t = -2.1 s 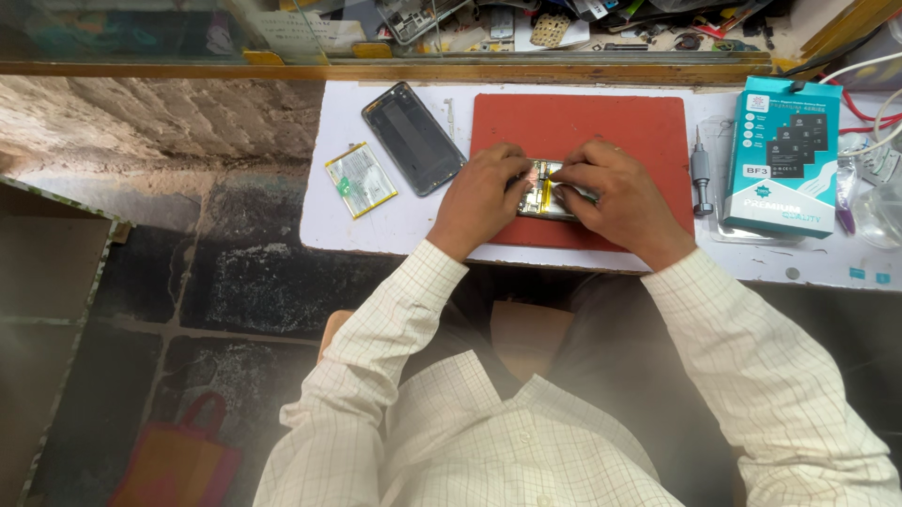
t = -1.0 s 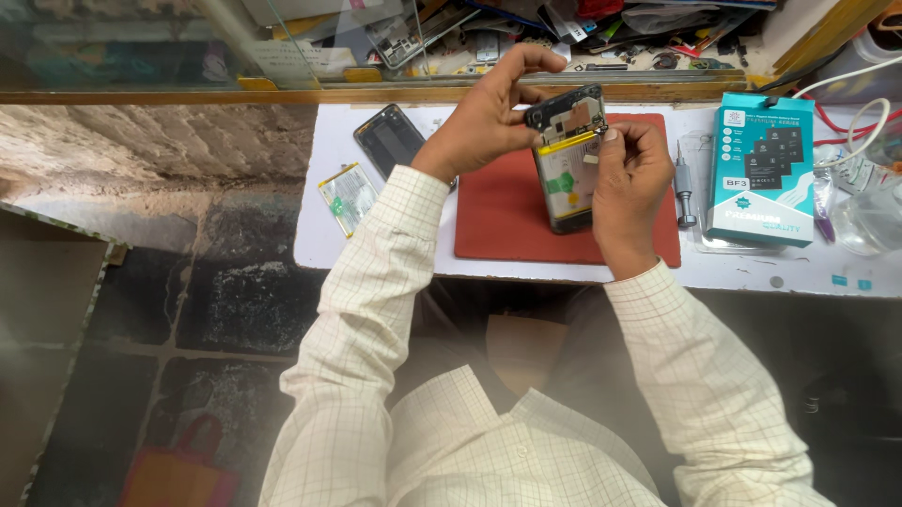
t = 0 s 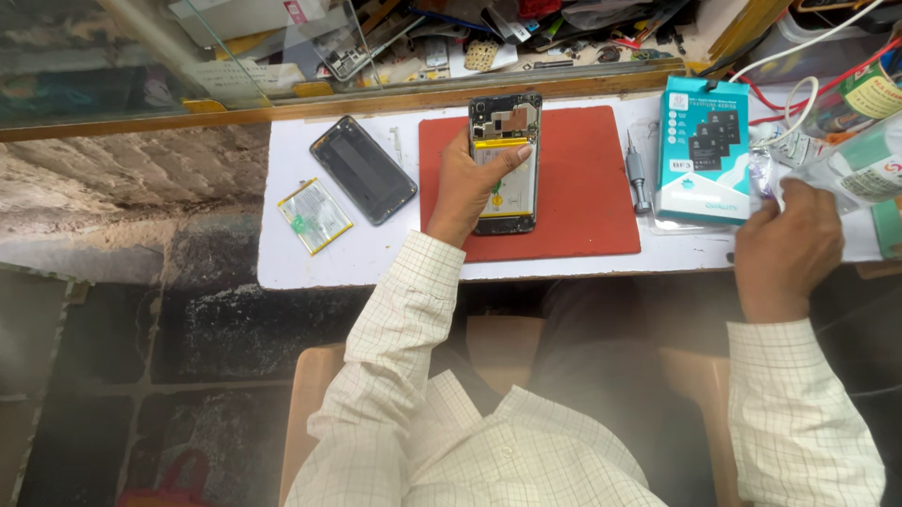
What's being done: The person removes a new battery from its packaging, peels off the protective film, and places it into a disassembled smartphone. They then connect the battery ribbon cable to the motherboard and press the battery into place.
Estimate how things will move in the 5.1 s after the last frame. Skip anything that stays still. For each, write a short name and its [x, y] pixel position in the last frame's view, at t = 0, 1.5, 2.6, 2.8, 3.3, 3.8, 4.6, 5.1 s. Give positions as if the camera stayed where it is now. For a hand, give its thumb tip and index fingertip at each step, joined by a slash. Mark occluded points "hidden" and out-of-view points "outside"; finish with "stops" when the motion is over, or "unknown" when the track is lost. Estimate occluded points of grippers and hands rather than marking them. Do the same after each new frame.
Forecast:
purple and white toothbrush: [765, 180] [817, 306] [601, 123] [605, 128] [607, 117] [764, 124] [725, 155] [725, 155]
left hand: [525, 151]/[511, 132] [530, 146]/[515, 133] [532, 146]/[513, 129] [533, 145]/[512, 128] [532, 147]/[514, 128] [539, 144]/[494, 134] [502, 147]/[490, 134] [505, 149]/[489, 141]
right hand: [772, 212]/[779, 197] [755, 332]/[739, 306] [627, 134]/[617, 117] [619, 135]/[609, 118] [652, 131]/[645, 117] [779, 168]/[781, 143] [531, 144]/[540, 140] [527, 149]/[533, 145]

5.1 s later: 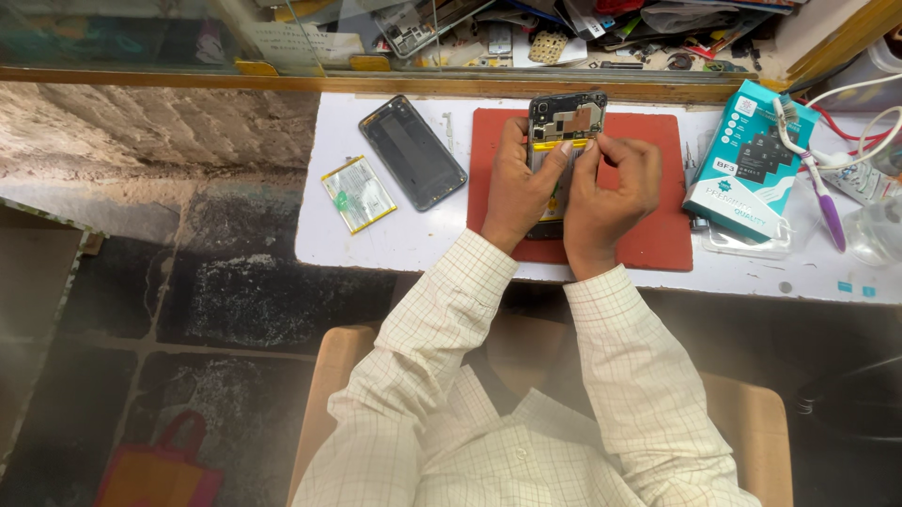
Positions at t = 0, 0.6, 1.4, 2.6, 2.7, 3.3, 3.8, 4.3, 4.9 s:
left hand: [566, 143]/[548, 132] [573, 148]/[557, 130] [574, 152]/[567, 128] [569, 157]/[564, 127] [574, 154]/[565, 125] [575, 153]/[565, 127] [571, 155]/[566, 125] [576, 146]/[571, 128] [569, 141]/[561, 128]
right hand: [592, 145]/[599, 142] [579, 158]/[587, 142] [588, 139]/[604, 113] [590, 140]/[600, 119] [588, 141]/[601, 119] [592, 141]/[603, 120] [590, 140]/[601, 120] [586, 141]/[601, 121] [580, 169]/[579, 141]

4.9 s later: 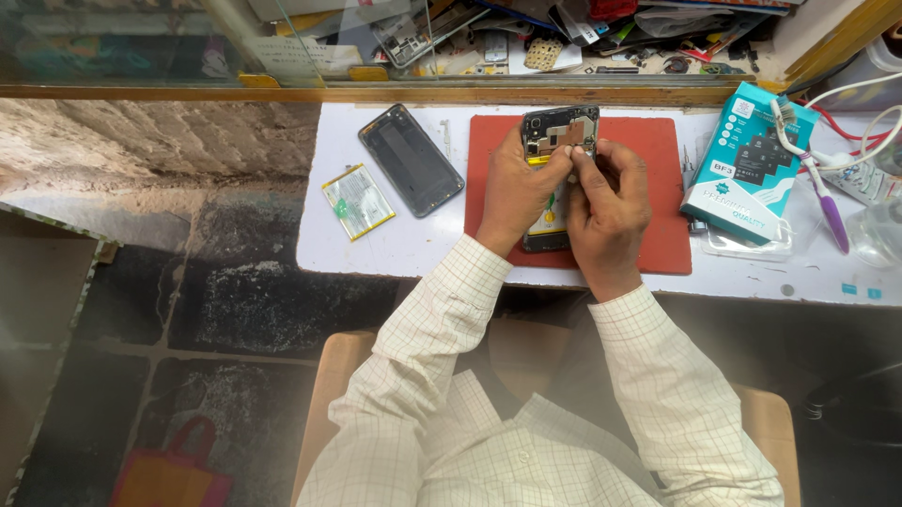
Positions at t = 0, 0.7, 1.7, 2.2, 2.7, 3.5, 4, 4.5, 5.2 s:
left hand: [567, 147]/[560, 134] [535, 141]/[559, 126] [535, 141]/[559, 132] [536, 141]/[557, 137] [532, 142]/[551, 136] [530, 142]/[553, 136] [529, 141]/[554, 135] [531, 140]/[555, 136] [518, 134]/[550, 120]

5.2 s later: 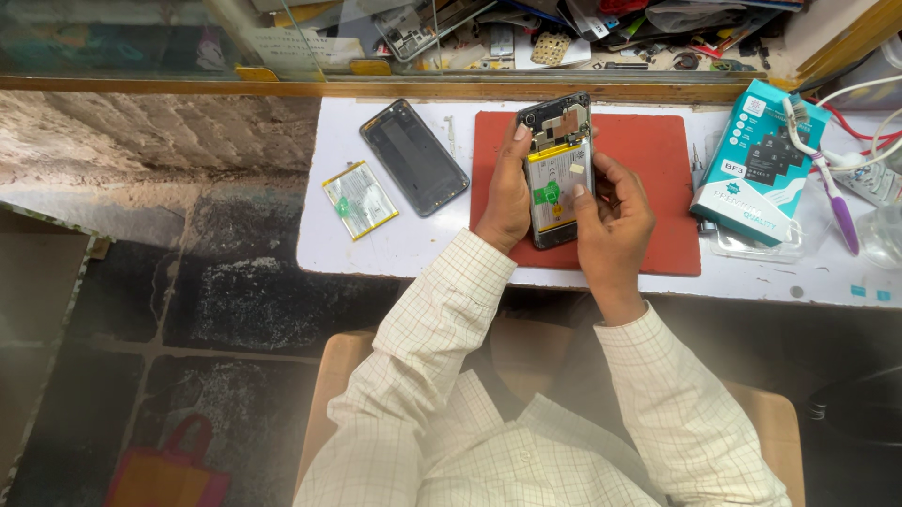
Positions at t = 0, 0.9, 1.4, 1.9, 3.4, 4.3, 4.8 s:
left hand: [523, 130]/[556, 116] [576, 151]/[566, 131] [572, 150]/[565, 133] [573, 140]/[554, 125] [577, 145]/[549, 123] [577, 159]/[576, 145] [566, 152]/[564, 140]
right hand: [579, 186]/[594, 156] [594, 145]/[598, 136] [588, 146]/[596, 133] [588, 148]/[594, 136] [592, 151]/[596, 138] [596, 160]/[602, 143] [583, 169]/[579, 147]

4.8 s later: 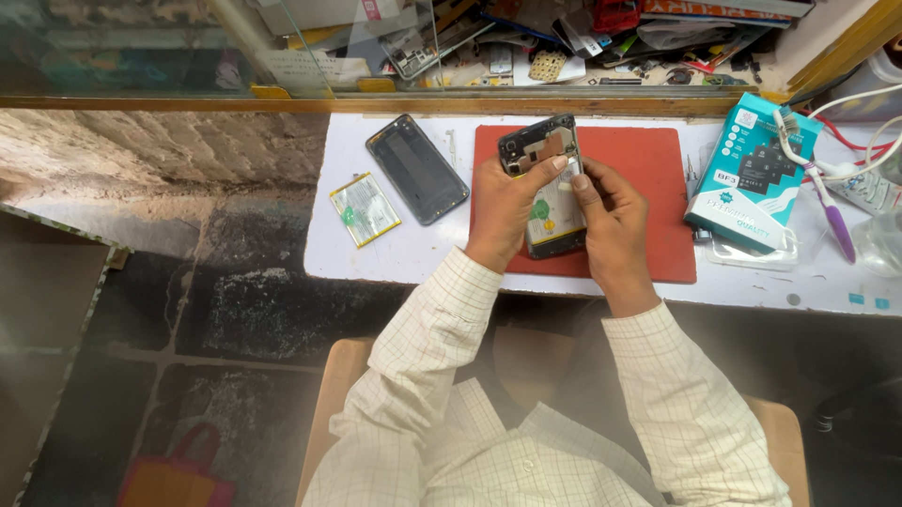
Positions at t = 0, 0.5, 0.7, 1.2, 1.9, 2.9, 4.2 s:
opened smartphone with exposed battery: [547, 187] [586, 204] [591, 214] [601, 229] [586, 211] stops
left hand: [562, 165]/[561, 153] [522, 210]/[541, 162] [536, 211]/[548, 184] [548, 237]/[557, 207] [533, 219]/[548, 190] [541, 215]/[543, 185] [549, 214]/[545, 200]
right hand: [579, 181]/[575, 160] [588, 176]/[577, 171] [582, 186]/[573, 186] [577, 203]/[565, 208] [613, 226]/[591, 198] [616, 216]/[594, 190] [598, 206]/[593, 196]

